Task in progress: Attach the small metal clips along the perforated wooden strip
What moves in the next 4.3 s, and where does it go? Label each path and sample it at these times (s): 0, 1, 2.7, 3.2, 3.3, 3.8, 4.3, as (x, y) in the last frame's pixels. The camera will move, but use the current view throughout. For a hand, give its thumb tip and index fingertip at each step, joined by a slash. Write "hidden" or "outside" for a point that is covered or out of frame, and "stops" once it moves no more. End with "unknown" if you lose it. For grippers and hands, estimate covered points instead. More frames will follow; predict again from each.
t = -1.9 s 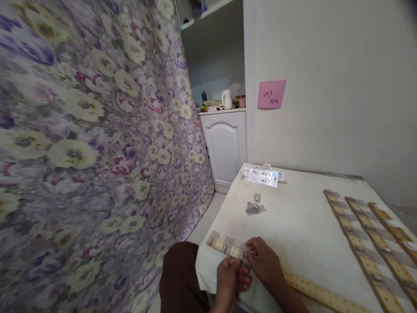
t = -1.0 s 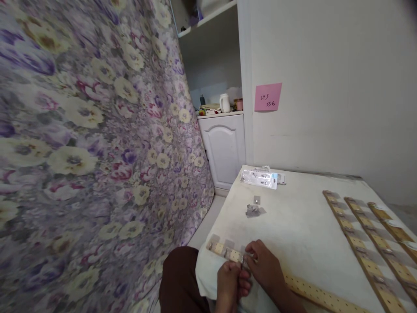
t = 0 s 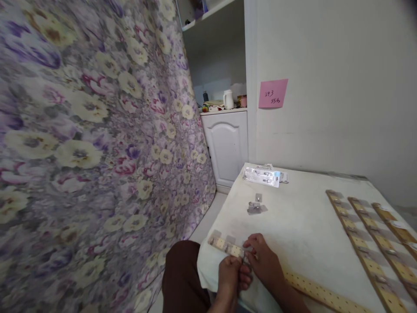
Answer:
small metal clip with clear backing: hidden hidden (253, 205) (277, 220) (281, 221) (286, 248) (272, 274)
right hand: (251, 253)/(246, 248) (249, 253)/(244, 252) (258, 206)/(257, 209) (279, 225)/(279, 229) (284, 226)/(283, 230) (289, 255)/(290, 260) (278, 288)/(279, 290)

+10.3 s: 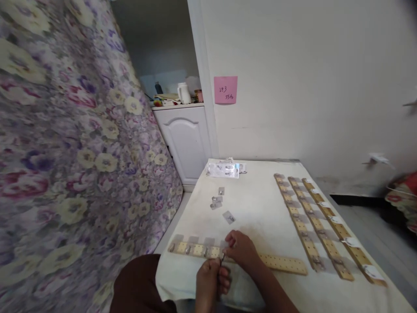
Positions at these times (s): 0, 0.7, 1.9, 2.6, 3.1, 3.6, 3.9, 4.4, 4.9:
small metal clip with clear backing: (229, 217) (229, 217) (245, 240) (242, 272) (247, 277) (248, 278) (250, 271) (245, 260) (243, 257)
left hand: (221, 255)/(222, 267) (220, 260)/(220, 269) (224, 270)/(224, 281) (238, 272)/(237, 283) (250, 286)/(247, 295) unknown
right hand: (228, 251)/(227, 243) (235, 239)/(232, 241) (249, 242)/(249, 243) (256, 268)/(250, 265) (252, 278)/(251, 277) (251, 272)/(255, 274) (251, 255)/(254, 259) (250, 251)/(247, 249) (249, 249)/(244, 245)

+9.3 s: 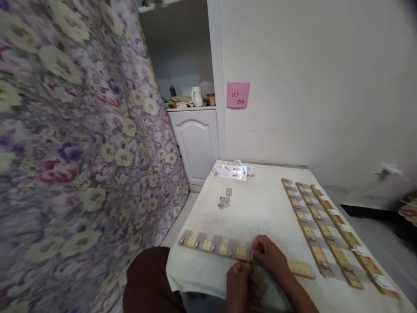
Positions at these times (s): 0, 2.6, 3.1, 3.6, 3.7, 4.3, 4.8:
small metal clip with clear backing: (251, 252) (244, 241) stops
small metal clip with clear backing: hidden (233, 206) (250, 275) (256, 277) (257, 273) (264, 252) (263, 247)
right hand: (255, 252)/(255, 251) (235, 209)/(234, 212) (256, 287)/(254, 292) (268, 276)/(266, 276) (269, 270)/(267, 269) (272, 247)/(270, 249) (268, 240)/(264, 242)

